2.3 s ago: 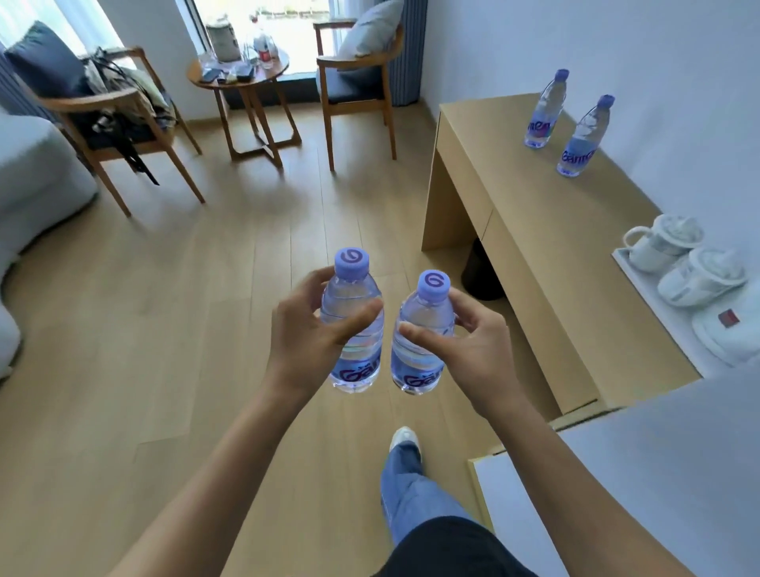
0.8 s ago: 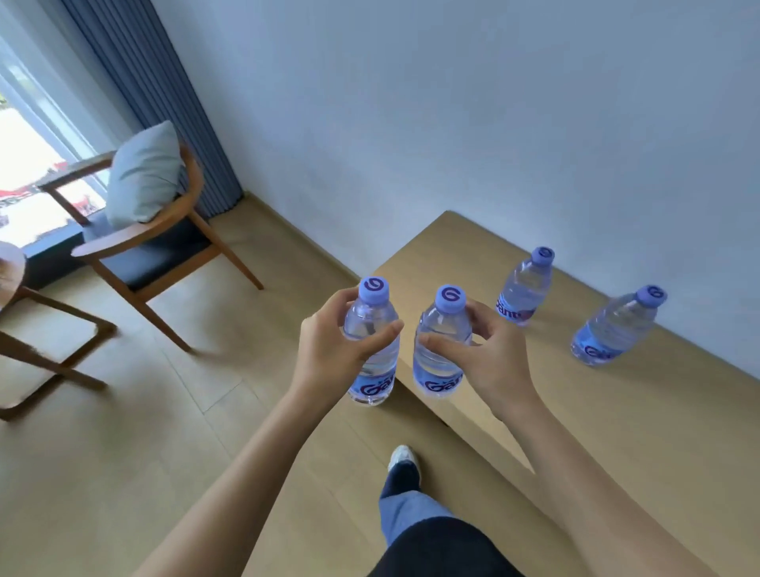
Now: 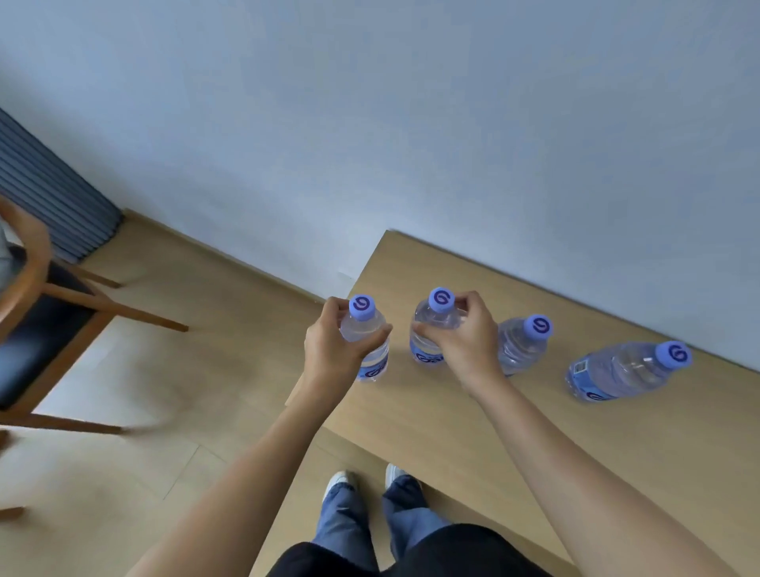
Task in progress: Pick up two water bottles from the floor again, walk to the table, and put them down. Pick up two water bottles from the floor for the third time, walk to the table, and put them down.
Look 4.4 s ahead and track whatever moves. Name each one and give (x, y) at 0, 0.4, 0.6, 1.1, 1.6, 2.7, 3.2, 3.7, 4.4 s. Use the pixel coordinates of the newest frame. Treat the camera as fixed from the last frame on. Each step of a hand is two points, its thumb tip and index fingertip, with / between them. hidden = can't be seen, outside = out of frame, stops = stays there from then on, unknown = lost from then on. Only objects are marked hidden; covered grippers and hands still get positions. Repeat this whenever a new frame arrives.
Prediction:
left hand: (391, 326)/(362, 312) (393, 324)/(363, 307) (389, 337)/(365, 318) (369, 375)/(337, 341) (415, 552)/(409, 498) unknown
right hand: (414, 326)/(443, 303) (413, 330)/(444, 308) (413, 331)/(440, 307) (418, 369)/(455, 324) (466, 573)/(528, 533) unknown

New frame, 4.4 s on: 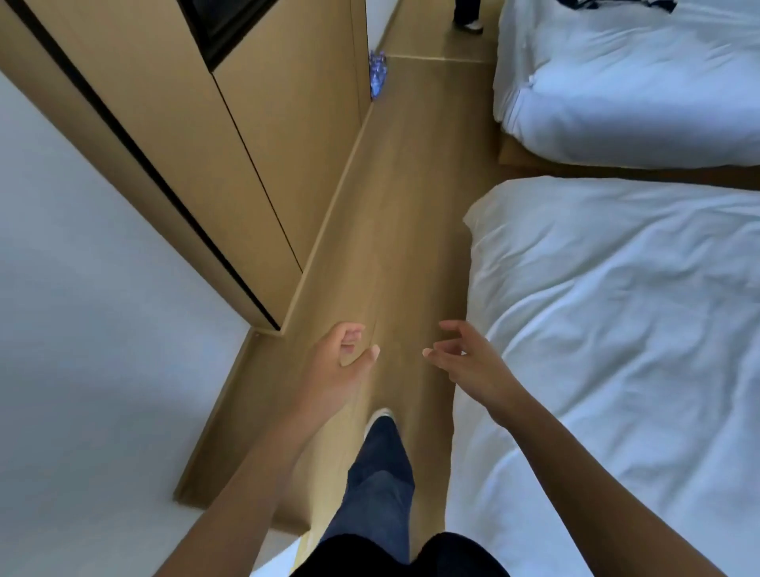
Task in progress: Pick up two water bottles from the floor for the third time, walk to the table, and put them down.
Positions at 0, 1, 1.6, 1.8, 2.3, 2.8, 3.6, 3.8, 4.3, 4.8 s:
left hand: (377, 343)/(367, 324) (445, 49)/(438, 50) outside outside outside outside outside outside outside (385, 20)/(380, 24)
right hand: (421, 346)/(438, 322) (476, 56)/(483, 60) outside outside outside outside outside outside outside (391, 15)/(386, 15)

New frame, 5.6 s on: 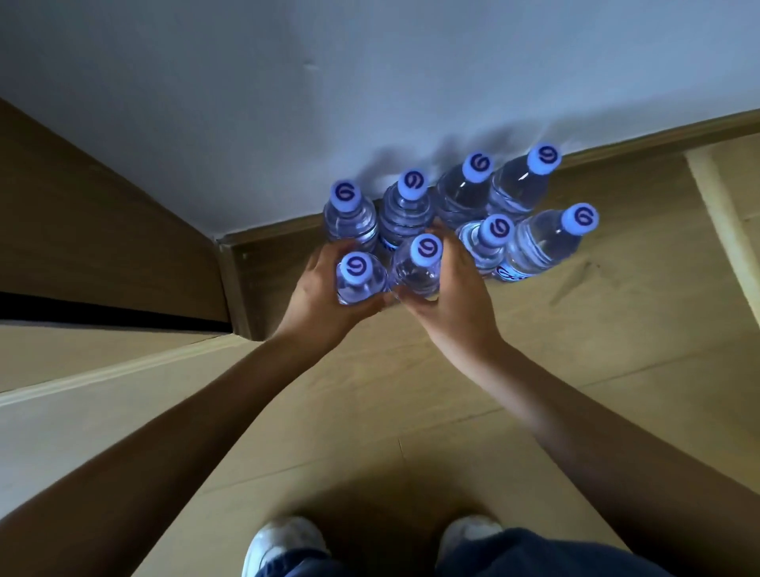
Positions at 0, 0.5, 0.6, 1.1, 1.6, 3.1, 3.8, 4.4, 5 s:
left hand: (392, 300)/(364, 251) (381, 301)/(357, 250) (377, 288)/(341, 227) unknown
right hand: (394, 286)/(429, 225) (390, 293)/(428, 240) (396, 286)/(442, 214) unknown

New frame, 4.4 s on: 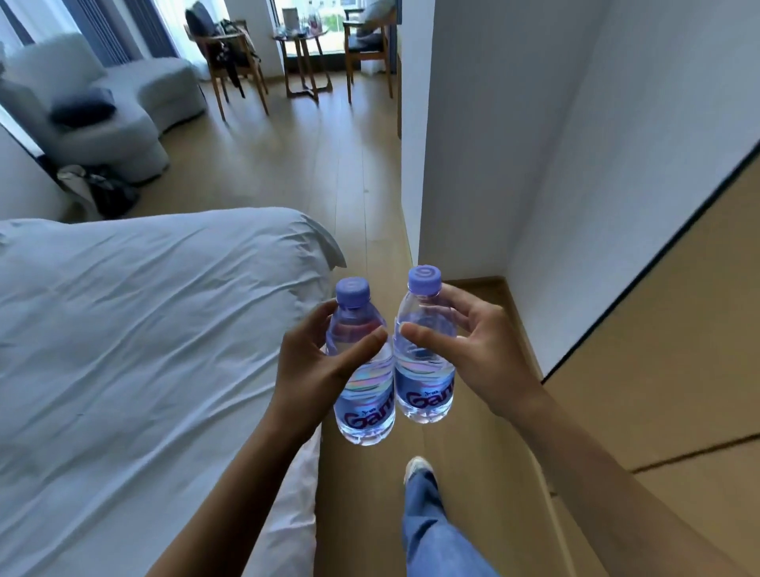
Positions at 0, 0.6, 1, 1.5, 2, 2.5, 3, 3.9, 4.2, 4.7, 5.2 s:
clear water bottle with blue cap: (360, 363) (350, 124) (326, 60) (324, 21) (325, 2) outside outside outside outside outside (428, 2)
clear water bottle with blue cap: (424, 346) (390, 133) (361, 72) (348, 26) (345, 11) outside outside outside outside (436, 11) (436, 22)
left hand: (381, 336)/(369, 317) (359, 106)/(353, 103) (335, 47)/(330, 46) (330, 9)/(325, 11) outside outside outside outside outside outside (431, 10)/(433, 5)
right hand: (409, 330)/(415, 287) (377, 107)/(384, 98) (348, 47)/(357, 45) (339, 7)/(344, 3) outside outside outside outside outside (433, 2)/outside (435, 13)/(440, 9)

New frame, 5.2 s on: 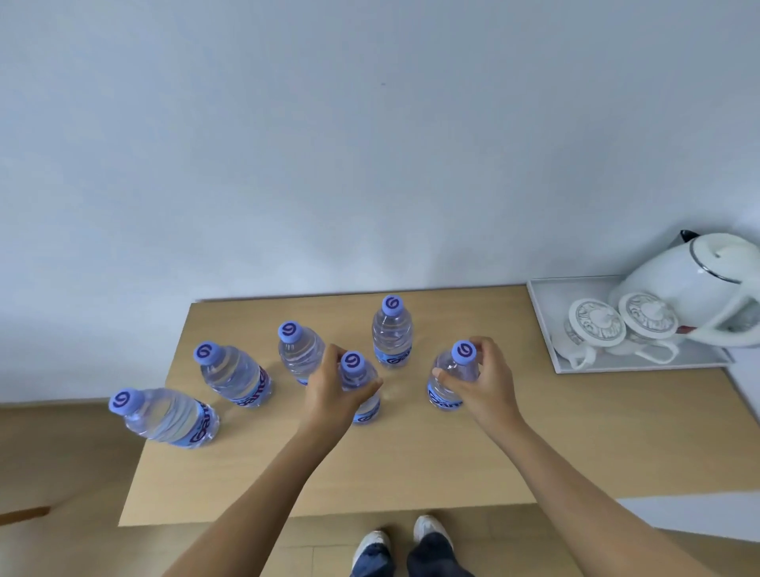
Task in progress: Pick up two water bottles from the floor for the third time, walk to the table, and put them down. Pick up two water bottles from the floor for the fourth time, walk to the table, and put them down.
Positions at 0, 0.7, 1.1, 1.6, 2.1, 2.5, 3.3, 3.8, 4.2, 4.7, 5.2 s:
clear water bottle with blue cap: (360, 388) (361, 403) (361, 403) hidden hidden hidden hidden hidden hidden hidden hidden
left hand: (378, 383)/(351, 370) (392, 362)/(375, 332) (577, 445)/(578, 405) outside outside outside outside outside outside outside outside
right hand: (437, 374)/(458, 350) (468, 404)/(502, 361) (616, 506)/(672, 472) outside outside outside outside outside outside outside outside

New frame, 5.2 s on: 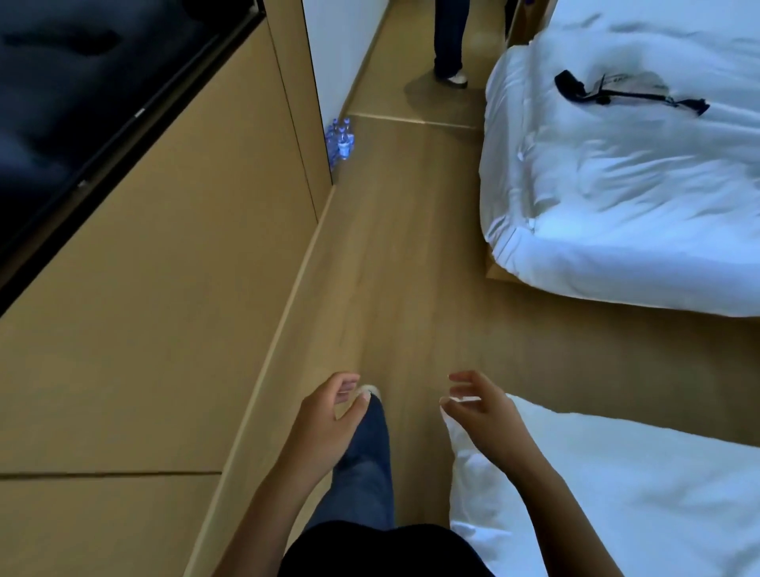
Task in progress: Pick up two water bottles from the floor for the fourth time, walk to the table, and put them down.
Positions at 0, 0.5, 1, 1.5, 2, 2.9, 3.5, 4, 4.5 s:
left hand: (367, 392)/(365, 377) (367, 195)/(364, 195) (393, 97)/(390, 100) (393, 45)/(391, 48) (382, 4)/(380, 3) outside (346, 19)/(343, 24) (349, 73)/(346, 75) (347, 124)/(341, 128)
right hand: (441, 398)/(446, 378) (411, 202)/(415, 194) (423, 107)/(425, 104) (419, 56)/(421, 56) (404, 8)/(406, 9) outside (356, 13)/(353, 19) (356, 67)/(352, 70) (353, 121)/(347, 120)

